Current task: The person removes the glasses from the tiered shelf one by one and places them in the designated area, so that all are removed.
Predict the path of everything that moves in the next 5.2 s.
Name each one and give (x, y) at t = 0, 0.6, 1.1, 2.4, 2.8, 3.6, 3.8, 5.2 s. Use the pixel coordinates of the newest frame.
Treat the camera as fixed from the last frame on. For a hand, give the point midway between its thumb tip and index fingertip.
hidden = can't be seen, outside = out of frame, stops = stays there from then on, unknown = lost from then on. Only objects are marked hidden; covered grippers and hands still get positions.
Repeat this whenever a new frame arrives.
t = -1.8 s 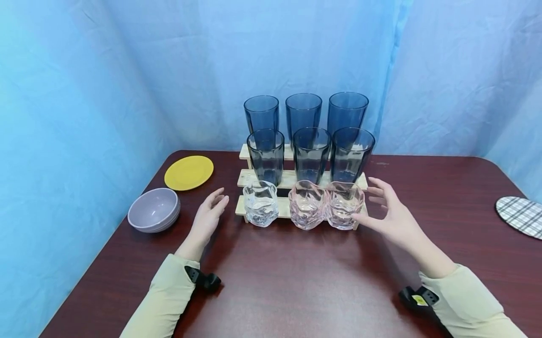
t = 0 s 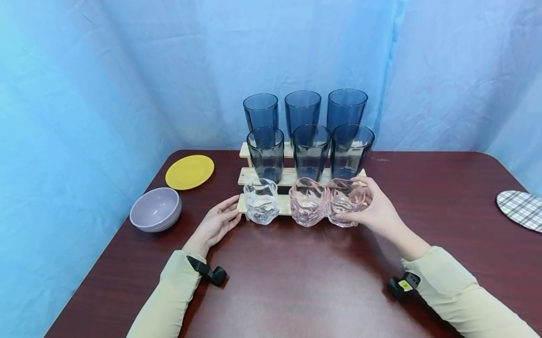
pink textured short glass: (347, 203) (348, 203) (364, 198) (431, 181) (445, 179) (458, 184) stops
right hand: (348, 196) (349, 198) (367, 194) (433, 176) (445, 171) (462, 176) (466, 177) (476, 174)

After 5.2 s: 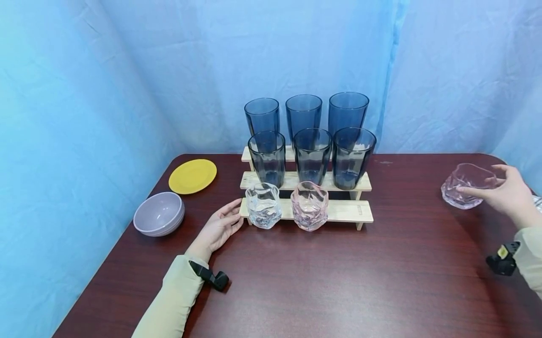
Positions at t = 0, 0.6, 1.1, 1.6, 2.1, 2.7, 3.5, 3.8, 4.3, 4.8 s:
right hand: (482, 176) (484, 172) (454, 175) (423, 182) (393, 195) (358, 207) (324, 203) (318, 201) (313, 202) (311, 200)

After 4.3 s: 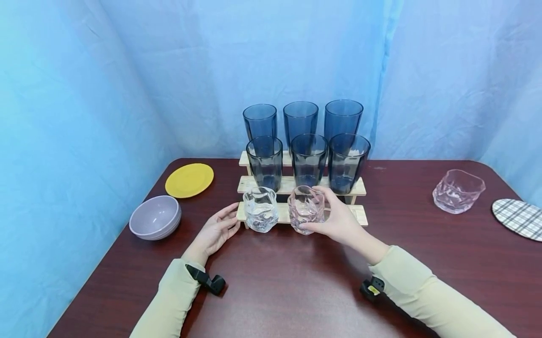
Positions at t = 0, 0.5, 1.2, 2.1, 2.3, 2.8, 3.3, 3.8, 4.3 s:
pink textured short glass: (307, 209) (307, 209) (308, 212) (314, 213) (318, 212) (337, 214) (365, 214) (393, 206) (406, 198)
right hand: (310, 205) (307, 204) (307, 206) (313, 207) (317, 207) (338, 209) (364, 209) (393, 199) (409, 189)

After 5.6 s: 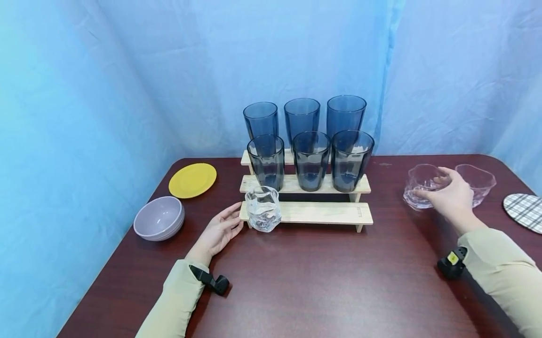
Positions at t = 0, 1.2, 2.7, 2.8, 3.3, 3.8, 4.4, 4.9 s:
right hand: (427, 178) (434, 180) (445, 185) (439, 186) (404, 188) (359, 193) (302, 204) (282, 202)

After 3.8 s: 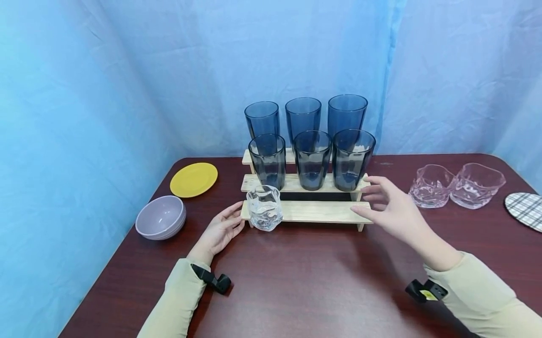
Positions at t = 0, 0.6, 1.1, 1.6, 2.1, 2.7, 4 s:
clear textured short glass: (264, 207) (264, 207) (264, 207) (264, 208) (265, 208) (266, 209) (284, 215)
right hand: (360, 192) (303, 204) (284, 201) (274, 200) (269, 203) (269, 203) (287, 209)

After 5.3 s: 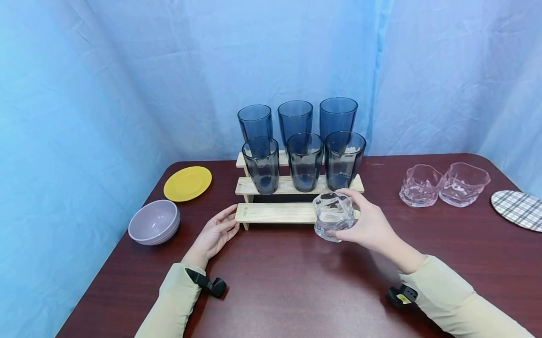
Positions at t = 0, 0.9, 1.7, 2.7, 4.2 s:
clear textured short glass: (334, 217) (371, 209) (386, 197) (382, 195) (382, 188)
right hand: (335, 211) (372, 203) (389, 190) (385, 190) (390, 184)

